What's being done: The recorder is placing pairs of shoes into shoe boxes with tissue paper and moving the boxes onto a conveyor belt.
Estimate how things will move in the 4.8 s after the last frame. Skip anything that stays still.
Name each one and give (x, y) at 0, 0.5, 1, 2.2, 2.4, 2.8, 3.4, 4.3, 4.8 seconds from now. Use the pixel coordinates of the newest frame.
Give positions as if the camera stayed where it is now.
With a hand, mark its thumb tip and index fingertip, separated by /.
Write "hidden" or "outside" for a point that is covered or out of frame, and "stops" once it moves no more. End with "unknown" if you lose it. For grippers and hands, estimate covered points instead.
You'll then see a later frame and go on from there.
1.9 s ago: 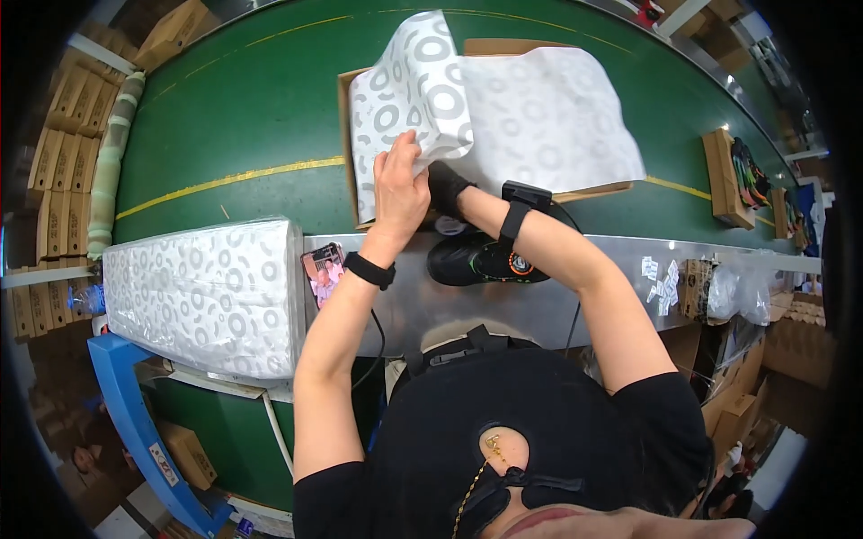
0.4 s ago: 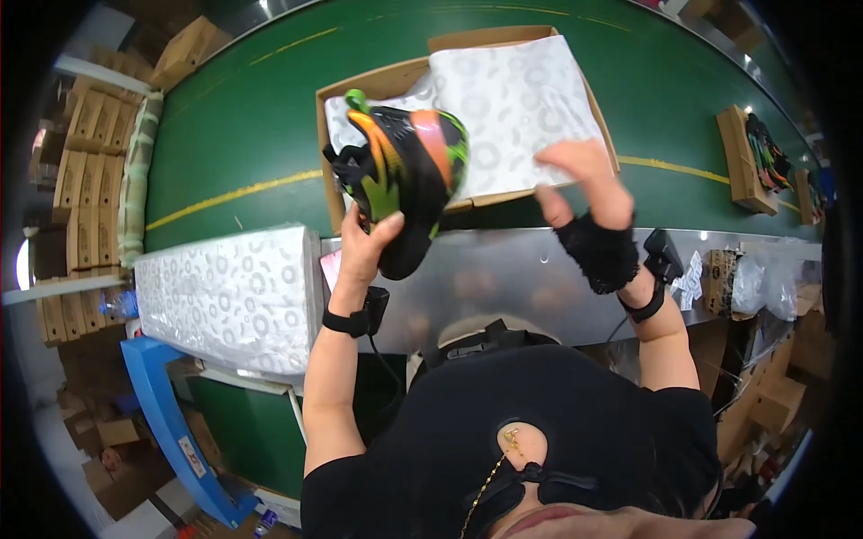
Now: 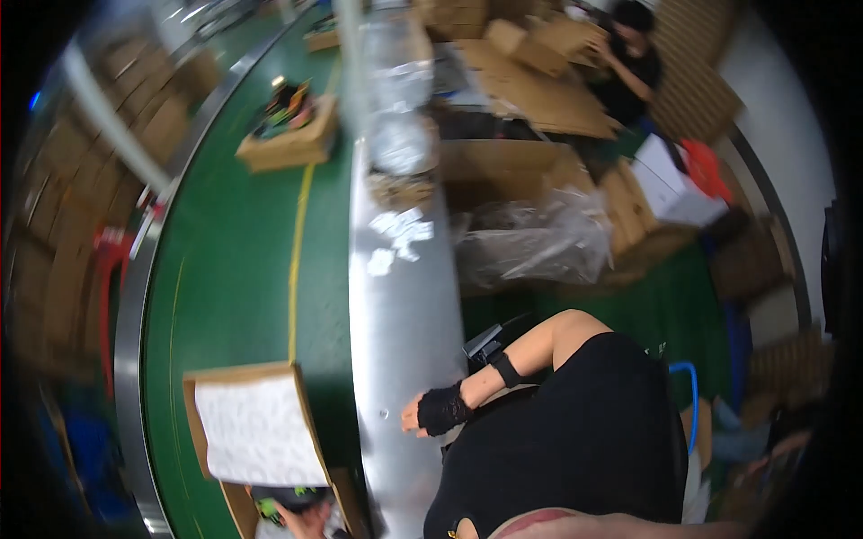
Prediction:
brown 361 kids shoe box: (270, 465) (270, 465) (321, 479) (379, 500) (381, 509) (387, 531) outside hidden hidden
black and green sneaker: (290, 501) (301, 489) (315, 473) hidden hidden hidden hidden hidden hidden
left hand: (278, 500)/(290, 487) (326, 477)/(318, 466) (378, 468)/(368, 461) (399, 512)/(404, 499) (395, 501)/(395, 491) (427, 507)/(423, 496) (415, 511)/(406, 489) outside outside
right hand: (419, 436)/(408, 431) (482, 449)/(472, 439) (490, 454)/(480, 421) (432, 411)/(422, 430) (439, 407)/(429, 424) (448, 414)/(436, 431) (453, 423)/(435, 441) (368, 351)/(361, 328) (379, 348)/(375, 326)

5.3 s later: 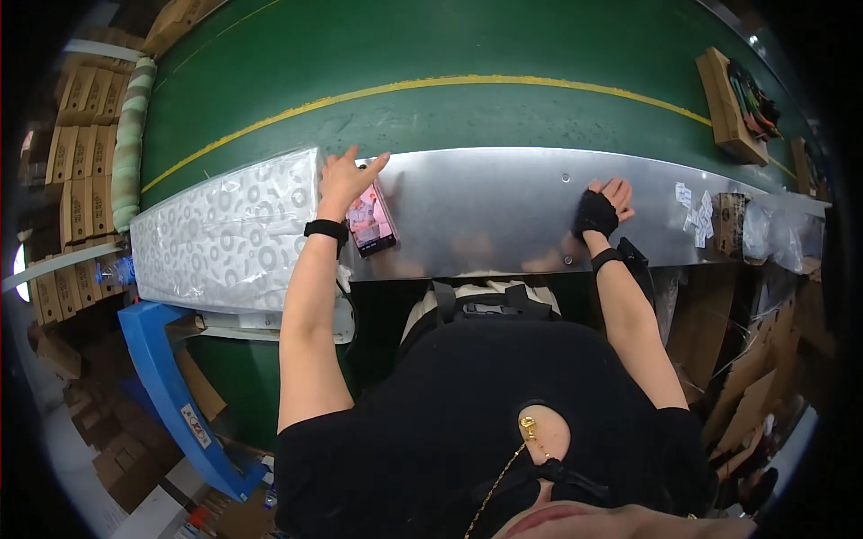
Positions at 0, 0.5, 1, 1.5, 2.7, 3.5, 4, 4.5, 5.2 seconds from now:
left hand: (385, 160)/(352, 151) (383, 172)/(356, 174) (384, 181)/(360, 185) (384, 184)/(359, 186) (281, 217)/(250, 223) (279, 217)/(252, 223) (277, 199)/(247, 210) (502, 216)/(465, 189) (498, 211)/(467, 191)
right hand: (599, 184)/(617, 180) (598, 185)/(617, 180) (597, 184)/(616, 180) (596, 183)/(615, 179) (605, 182)/(618, 181) (594, 182)/(614, 178) (588, 181)/(609, 177) (591, 170)/(598, 164) (710, 124)/(699, 132)

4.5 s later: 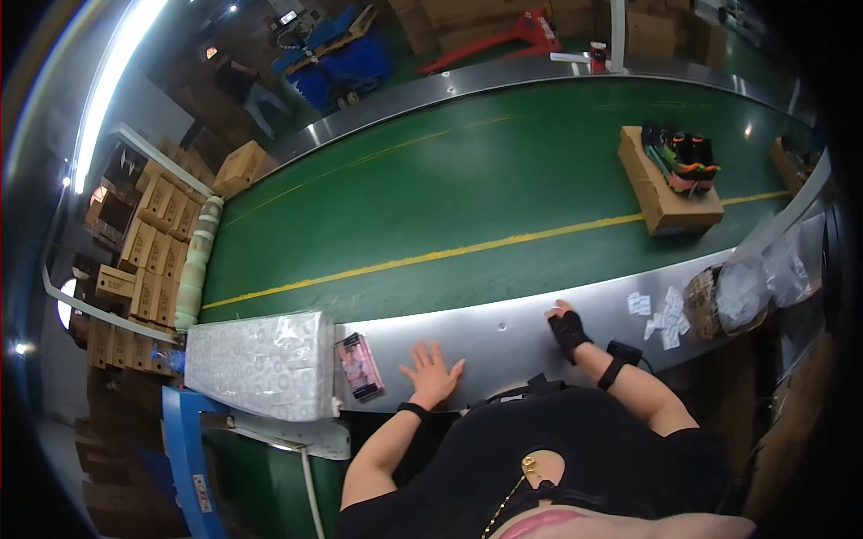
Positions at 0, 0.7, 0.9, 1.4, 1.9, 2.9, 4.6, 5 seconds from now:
brown 361 kids shoe box: (667, 189) (659, 191) (623, 205) (512, 233) (481, 234) (481, 234) (506, 221) (495, 225)
black and green sneaker: (670, 160) (670, 160) (670, 160) (670, 160) (670, 160) (481, 365) (499, 368) (499, 368)
black and green sneaker: (699, 159) (699, 159) (699, 159) (699, 159) (515, 188) (487, 312) (524, 326) (524, 326)
left hand: (459, 364)/(429, 345) (455, 360)/(429, 346) (452, 361)/(426, 347) (457, 354)/(431, 341) (458, 355)/(432, 343) (454, 360)/(432, 344) (484, 307)/(468, 290) (479, 306)/(458, 289)
right hand: (549, 310)/(559, 302) (672, 208)/(666, 223) (633, 222)/(622, 244) (515, 274)/(519, 285) (521, 217)/(540, 211) (534, 347)/(547, 340) (575, 252)/(576, 257) (607, 320)/(611, 309)

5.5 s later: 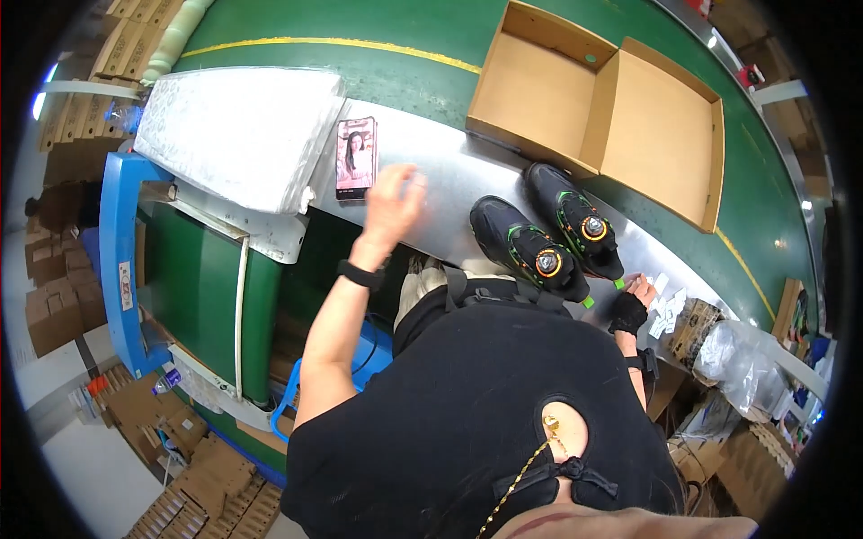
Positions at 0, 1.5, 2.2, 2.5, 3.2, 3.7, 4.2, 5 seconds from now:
brown 361 kids shoe box: (593, 115) (592, 106) (551, 3) (551, 3) (551, 3) (551, 3) (551, 3) (607, 67)
patterned white tissue sheet: hidden (221, 129) (518, 57) (591, 113) (568, 97) (614, 109) (568, 70) (629, 62)
black and green sneaker: (529, 251) (529, 251) (529, 251) (529, 251) (529, 251) (535, 246) (627, 131) hidden
small white desiccant packet: (651, 283) (555, 107) hidden hidden hidden hidden hidden hidden
left hand: (420, 182)/(413, 170) (153, 135)/(153, 135) (522, 59)/(503, 23) (471, 80)/(432, 50) (439, 50)/(427, 52) (520, 99)/(514, 109) (439, 55)/(433, 61) (588, 115)/(581, 86)
right hand: (633, 282)/(643, 274) (559, 160)/(546, 139) (708, 117)/(704, 116) (739, 205)/(733, 207) (723, 228)/(720, 233) (561, 301)/(571, 289) (666, 200)/(658, 187) (567, 167)/(574, 141)

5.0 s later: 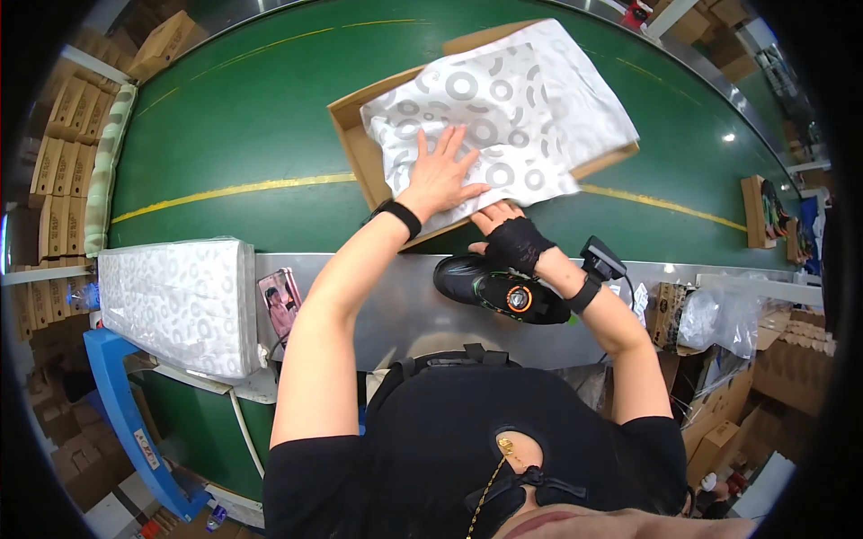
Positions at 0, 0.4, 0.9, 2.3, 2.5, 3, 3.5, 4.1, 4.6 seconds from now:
brown 361 kids shoe box: (472, 135) (496, 162) (496, 162) (501, 150) (469, 157) (461, 166) (462, 198) (173, 413) (172, 445)
patterned white tissue sheet: (492, 119) (497, 157) (490, 170) (490, 170) (490, 170) hidden hidden hidden hidden
black and green sneaker: (502, 288) (502, 288) (511, 293) (448, 164) (468, 159) hidden hidden hidden hidden
left hand: (479, 179)/(462, 150) (463, 198)/(450, 152) (475, 296)/(474, 263) (451, 173)/(448, 186) (389, 168)/(404, 180) (422, 201)/(415, 210) (398, 221)/(426, 212) (197, 472)/(202, 435) (353, 374)/(353, 374)
right hand: (476, 244)/(474, 213) (458, 262)/(453, 230) (553, 306)/(559, 287) (531, 231)/(537, 228) (541, 221)/(551, 190) (533, 233)/(511, 205) (560, 257)/(537, 226) (486, 317)/(485, 288) (495, 309)/(500, 292)

